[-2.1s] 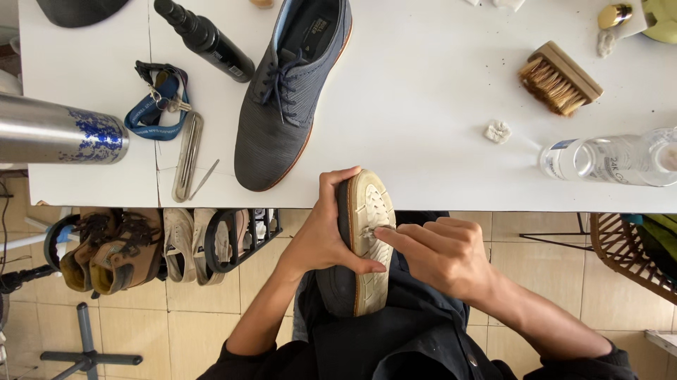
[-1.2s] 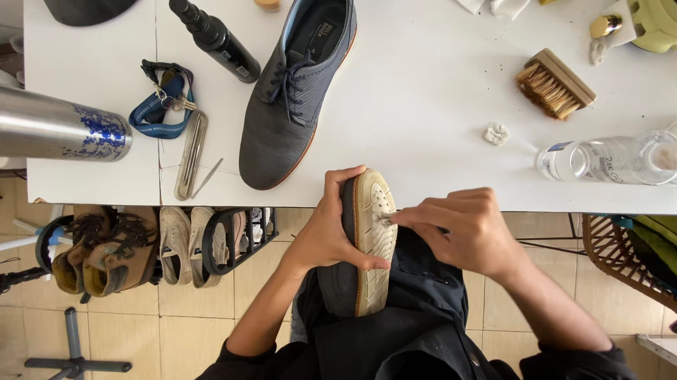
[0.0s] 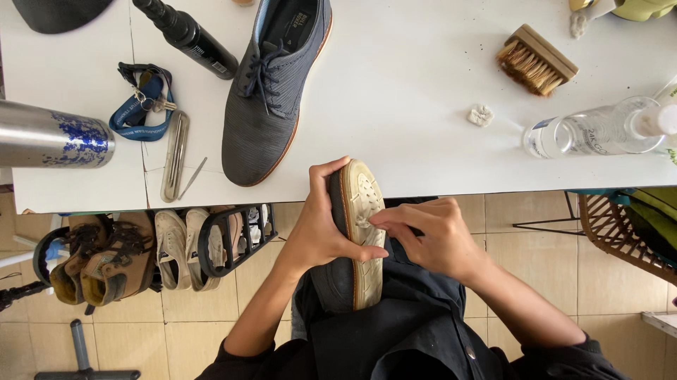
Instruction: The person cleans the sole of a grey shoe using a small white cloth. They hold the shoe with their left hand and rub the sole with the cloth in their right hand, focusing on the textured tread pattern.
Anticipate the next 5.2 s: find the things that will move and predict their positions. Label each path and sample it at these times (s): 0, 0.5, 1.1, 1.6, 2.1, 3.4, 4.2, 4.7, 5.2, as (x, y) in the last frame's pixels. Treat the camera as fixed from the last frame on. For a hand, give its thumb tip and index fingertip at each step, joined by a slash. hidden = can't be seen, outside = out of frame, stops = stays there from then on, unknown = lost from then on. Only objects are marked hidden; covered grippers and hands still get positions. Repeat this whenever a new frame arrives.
small white cloth wad on a thin pick: (365, 221) (373, 222) (370, 221) (387, 220) (369, 223) (363, 230) (356, 212) (350, 218) (354, 228)
left hand: (384, 262)/(344, 164) (385, 265)/(346, 165) (393, 262)/(347, 164) (394, 266)/(349, 165) (392, 266)/(347, 163) (367, 236)/(364, 227) (358, 224)/(353, 206) (354, 223)/(349, 216) (318, 194)/(312, 161)
right hand: (381, 219)/(371, 221) (393, 221)/(385, 227) (402, 223)/(382, 226) (411, 219)/(394, 218) (397, 226)/(386, 228) (363, 236)/(361, 230) (378, 215)/(365, 214) (358, 234)/(352, 217) (360, 226)/(351, 227)

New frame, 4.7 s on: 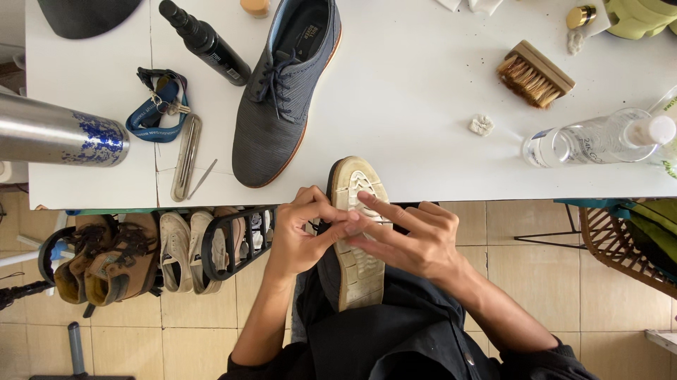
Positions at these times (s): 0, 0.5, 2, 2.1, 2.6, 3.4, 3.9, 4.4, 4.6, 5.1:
grey shoe with cream sole: (355, 236) (355, 236) (338, 240) stops
small white cloth wad on a thin pick: (353, 217) (357, 228) (350, 252) (357, 249) (360, 242) (356, 241) (357, 242) (375, 233) (354, 246) (374, 232)
left hand: (357, 223)/(352, 215) (323, 193)/(318, 163) (345, 220)/(327, 169) (348, 215)/(330, 164) (351, 210)/(332, 162) (348, 212)/(329, 166) (348, 209)/(328, 164) (347, 211)/(327, 164) (348, 210)/(328, 165) (352, 213)/(332, 167)
right hand: (361, 233)/(356, 216) (363, 226)/(354, 226) (374, 241)/(354, 250) (376, 239)/(360, 250) (384, 231)/(369, 246) (386, 238)/(363, 241) (379, 232)/(365, 243) (401, 230)/(382, 236) (377, 236)/(361, 246) (391, 226)/(379, 232)

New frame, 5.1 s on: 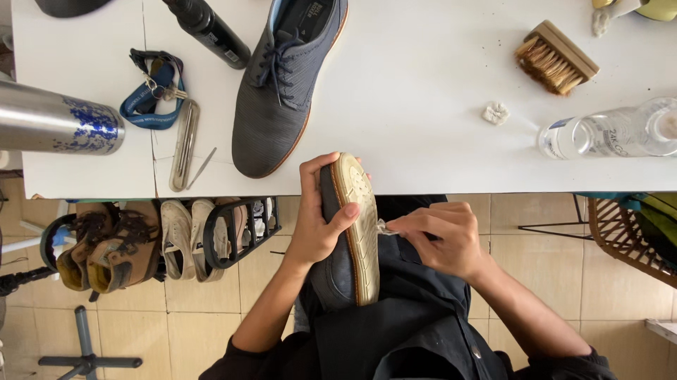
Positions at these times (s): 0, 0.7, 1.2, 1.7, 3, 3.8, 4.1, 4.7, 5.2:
small white cloth wad on a thin pick: (382, 227) (371, 236) (372, 233) (359, 236) (381, 234) (395, 235) (380, 240) (379, 226) (376, 234)
right hand: (399, 221)/(387, 227) (389, 225)/(373, 235) (395, 223)/(375, 232) (390, 234)/(367, 236) (400, 230)/(387, 231) (416, 237)/(401, 235) (396, 235)/(387, 235) (396, 218)/(390, 230) (393, 224)/(382, 233)

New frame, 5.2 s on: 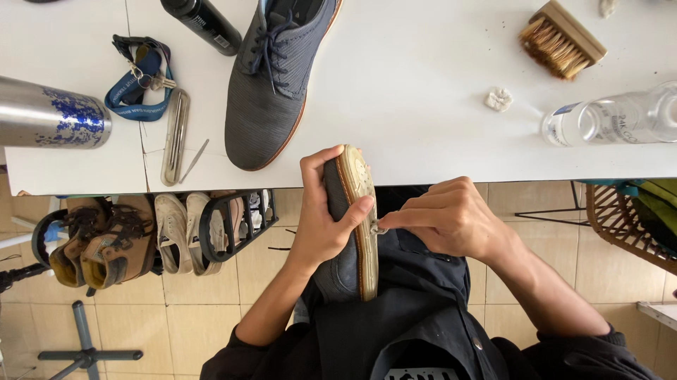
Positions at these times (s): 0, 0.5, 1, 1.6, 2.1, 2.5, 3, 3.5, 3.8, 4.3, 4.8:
grey shoe with cream sole: (349, 225) (350, 226) (348, 227) (352, 236) (355, 240) (339, 216) (332, 208) (337, 206) (345, 202) (341, 183) (339, 180)
small white cloth wad on a thin pick: (377, 227) (382, 234) (368, 227) (379, 234) (395, 224) (367, 207) (343, 213) (373, 179) (368, 184) (359, 176) (352, 180)
left hand: (372, 201)/(341, 151) (369, 199)/(341, 150) (355, 195)/(331, 150) (357, 202)/(332, 150) (378, 236)/(331, 150) (333, 151)/(310, 96) (344, 172)/(310, 98) (335, 142)/(308, 97) (353, 136)/(310, 87) (375, 221)/(339, 112) (376, 225)/(335, 113)
right hand: (394, 217)/(383, 226) (398, 225)/(387, 235) (392, 217)/(374, 228) (403, 228)/(387, 232) (412, 221)/(402, 220) (382, 206)/(372, 200) (360, 205)/(347, 212) (385, 180)/(374, 179) (379, 183)/(369, 180) (378, 171)/(367, 171) (378, 171)/(359, 179)

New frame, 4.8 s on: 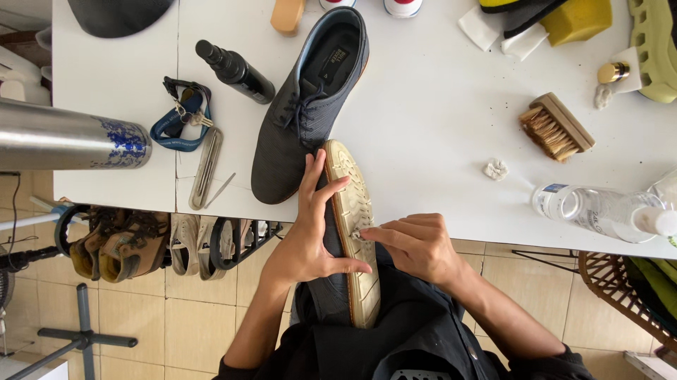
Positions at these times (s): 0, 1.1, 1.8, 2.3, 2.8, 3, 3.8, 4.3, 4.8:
grey shoe with cream sole: (345, 234) (345, 236) (349, 234) (350, 231) (352, 233) stops
small white cloth wad on a thin pick: (357, 234) (362, 237) (365, 228) (363, 231) (382, 226) (367, 231) (394, 222) (384, 238) (378, 231)
left hand: (373, 275)/(348, 177) (376, 282)/(348, 182) (380, 278)/(358, 181) (382, 276)/(360, 178) (384, 277)/(363, 181) (386, 275)/(365, 181) (386, 263)/(379, 207) (389, 252)/(374, 244) (380, 243)/(366, 234)
right hand: (379, 230)/(362, 235) (381, 234)/(370, 238) (385, 227)/(375, 227) (381, 228)/(371, 233) (397, 222)/(388, 226) (385, 228)/(376, 233) (409, 224)/(401, 220) (397, 235)/(392, 232) (400, 232)/(393, 234)

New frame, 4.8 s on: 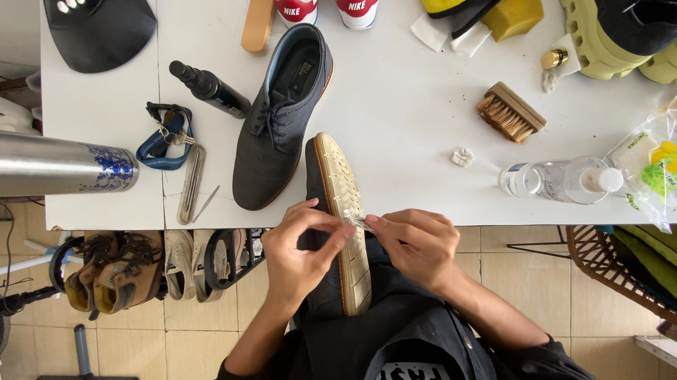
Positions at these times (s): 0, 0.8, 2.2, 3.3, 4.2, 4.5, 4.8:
small white cloth wad on a thin pick: (352, 218) (349, 228) (343, 240) (353, 218) (358, 217) (350, 216) (366, 202)
left hand: (355, 229)/(342, 222) (342, 231)/(347, 224) (357, 267)/(331, 212) (368, 246)/(350, 174) (376, 245)/(359, 175) stops
right hand: (374, 218)/(366, 220) (367, 221)/(356, 229) (357, 243)/(351, 247) (371, 214)/(355, 218) (376, 210)/(366, 217) (376, 216)/(361, 220) (386, 198)/(380, 204)

